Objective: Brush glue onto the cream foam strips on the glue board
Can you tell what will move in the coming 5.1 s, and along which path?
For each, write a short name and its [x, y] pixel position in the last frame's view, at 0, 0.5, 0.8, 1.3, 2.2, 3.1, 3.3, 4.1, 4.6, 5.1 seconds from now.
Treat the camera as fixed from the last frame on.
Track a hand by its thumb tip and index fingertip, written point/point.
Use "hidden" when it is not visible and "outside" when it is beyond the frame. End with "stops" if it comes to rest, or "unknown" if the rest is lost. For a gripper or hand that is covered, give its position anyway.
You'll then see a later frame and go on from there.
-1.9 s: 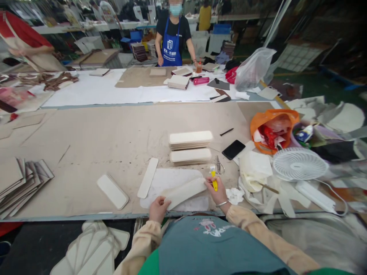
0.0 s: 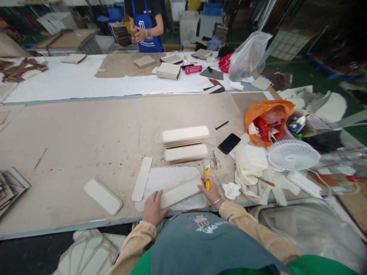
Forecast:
yellow-handled glue brush: [208, 180] [210, 182] [221, 186] [258, 178] [310, 169] [308, 171] [308, 171] [303, 173] [315, 174] [286, 174]
cream foam strip: [181, 193] [185, 192] [200, 194] [221, 193] [237, 195] [247, 206] [248, 206] [250, 201] [256, 207] [235, 194]
beige backing strip: [181, 193] [184, 193] [204, 199] [274, 227] [324, 264] outside outside [340, 268] outside [296, 234]
left hand: [167, 208]/[161, 191] [175, 202]/[170, 185] [194, 199]/[195, 187] [218, 195]/[215, 196] unknown
right hand: [201, 186]/[205, 182] [203, 189]/[209, 187] [212, 194]/[221, 190] [245, 189]/[255, 182] [298, 178]/[302, 170] [298, 180]/[301, 174] [298, 179]/[300, 174] [293, 180]/[298, 175] [303, 181]/[307, 178] [277, 179]/[280, 176]

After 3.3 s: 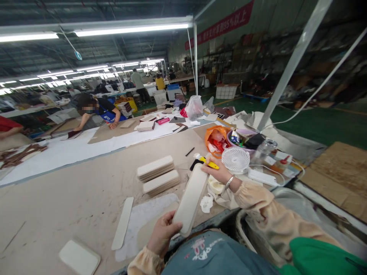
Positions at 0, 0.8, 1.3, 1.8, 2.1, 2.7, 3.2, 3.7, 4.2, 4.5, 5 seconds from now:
yellow-handled glue brush: [207, 162] [211, 164] [214, 163] [208, 169] [193, 173] [178, 167] [181, 167] [156, 213] [147, 224] [162, 212] [169, 208]
cream foam strip: [190, 200] [196, 198] [197, 199] [185, 196] [170, 190] [160, 179] stops
beige backing strip: [190, 200] [196, 198] [197, 199] [185, 196] [170, 190] [160, 180] [162, 181] hidden hidden hidden hidden
left hand: [183, 224]/[183, 212] [189, 223]/[185, 216] [190, 223]/[188, 217] [170, 212]/[170, 210] [153, 197]/[152, 200] [144, 184]/[141, 184] [142, 192]/[139, 190] [146, 248]/[140, 226] stops
right hand: [203, 168]/[207, 166] [207, 171]/[211, 167] [210, 169]/[213, 167] [203, 174]/[208, 172] [187, 176]/[192, 175] [172, 169]/[176, 169] [177, 170]/[180, 169] [156, 213]/[156, 218] [145, 225]/[146, 229] [160, 213]/[160, 217] [168, 209]/[168, 212]

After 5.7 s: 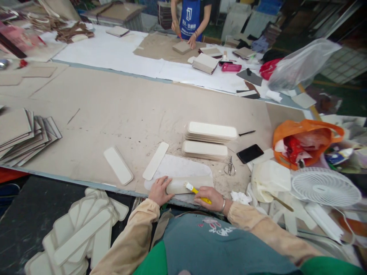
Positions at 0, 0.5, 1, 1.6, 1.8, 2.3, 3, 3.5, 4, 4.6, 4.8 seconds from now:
yellow-handled glue brush: [198, 193] [194, 196] [210, 194] [201, 194] [222, 194] [216, 194] [223, 189] [202, 192] [196, 194] [214, 190] [218, 192]
right hand: [197, 201]/[195, 202] [193, 206]/[192, 204] [207, 200]/[209, 203] [199, 201]/[201, 203] [218, 198]/[220, 203] [213, 199]/[214, 202] [218, 190]/[216, 194] [201, 196]/[199, 199] [192, 198]/[193, 201] [211, 192]/[209, 196] [213, 195]/[211, 198]

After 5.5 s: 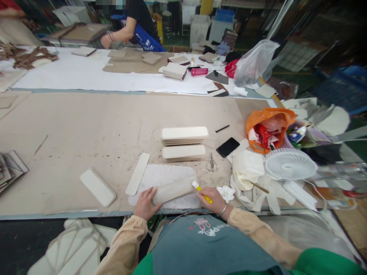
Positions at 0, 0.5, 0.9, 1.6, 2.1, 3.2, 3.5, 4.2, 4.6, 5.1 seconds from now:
yellow-handled glue brush: [202, 192] [205, 190] [216, 189] [216, 183] [216, 188] [202, 178] [203, 176] [215, 174] [246, 161] [292, 145]
cream foam strip: [138, 174] [137, 173] [140, 170] [174, 194] [183, 202] [174, 190] [174, 189] [179, 189] [196, 186] [216, 184]
beige backing strip: [175, 190] [173, 192] [173, 192] [173, 192] [173, 192] [173, 192] [174, 187] [180, 188] [204, 188] [244, 201]
left hand: [159, 204]/[157, 189] [143, 192]/[139, 185] [136, 186]/[134, 186] [159, 203]/[160, 208] [164, 216]/[163, 212] [156, 196]/[153, 192] [156, 195]/[152, 193] [161, 197]/[159, 197] [177, 202]/[174, 200] [211, 203]/[211, 199]
right hand: [199, 197]/[198, 200] [202, 196]/[200, 195] [213, 194]/[210, 191] [211, 187]/[211, 188] [207, 192]/[212, 194] [197, 182]/[198, 183] [197, 181]/[198, 181] [206, 178]/[211, 178] [232, 167]/[241, 166] [269, 157]/[279, 153]

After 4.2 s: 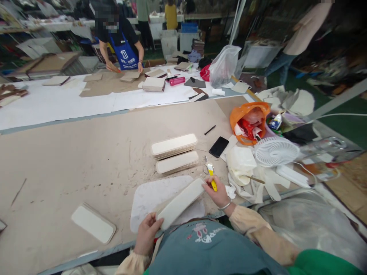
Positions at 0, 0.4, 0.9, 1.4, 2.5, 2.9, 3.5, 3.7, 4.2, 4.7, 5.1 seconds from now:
yellow-handled glue brush: [212, 179] [235, 162] [266, 144] [288, 141] [289, 145] [279, 146] [248, 156] [251, 152] [245, 148] [237, 146] [229, 153]
cream foam strip: [181, 203] [195, 196] [214, 192] [227, 188] [234, 184] [228, 187] [217, 192] [217, 189] [213, 180] [206, 178] [197, 178]
beige backing strip: [181, 203] [202, 200] [238, 210] [266, 214] [272, 207] [260, 209] [241, 213] [238, 206] [225, 190] [214, 184] [201, 181]
left hand: [164, 217]/[161, 218] [180, 220]/[176, 218] [211, 215]/[212, 208] [233, 216]/[229, 209] [241, 227]/[243, 213] [233, 228]/[233, 209] [235, 194]/[230, 186] [231, 198]/[227, 190] [215, 215]/[207, 207] [203, 208]/[196, 204] [186, 198]/[182, 197]
right hand: [204, 185]/[209, 183] [224, 171]/[232, 168] [251, 160]/[259, 153] [261, 153]/[276, 149] [266, 152]/[279, 150] [258, 154]/[271, 151] [234, 163]/[243, 160] [235, 160]/[244, 157] [232, 152]/[240, 150] [225, 150]/[232, 149] [218, 155]/[224, 156]

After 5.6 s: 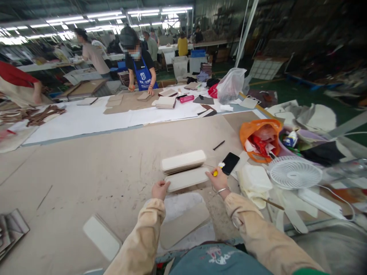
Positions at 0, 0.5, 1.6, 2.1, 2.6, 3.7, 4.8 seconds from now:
yellow-handled glue brush: [217, 171] [217, 167] [275, 207] [283, 208] [289, 212] [298, 221] [175, 233]
beige backing strip: [185, 225] [185, 225] [197, 219] [189, 227] [189, 226] [192, 231] [178, 233]
left hand: [170, 182]/[167, 185] [169, 179]/[165, 180] [184, 232]/[183, 211] [169, 231]/[160, 228] [169, 231]/[162, 230] [173, 256]/[162, 231] [169, 251]/[164, 230]
right hand: [208, 171]/[213, 173] [206, 171]/[210, 170] [271, 206]/[266, 204] [282, 206]/[274, 205] [285, 212]/[277, 211] [296, 220]/[288, 218] [174, 231]/[173, 234]

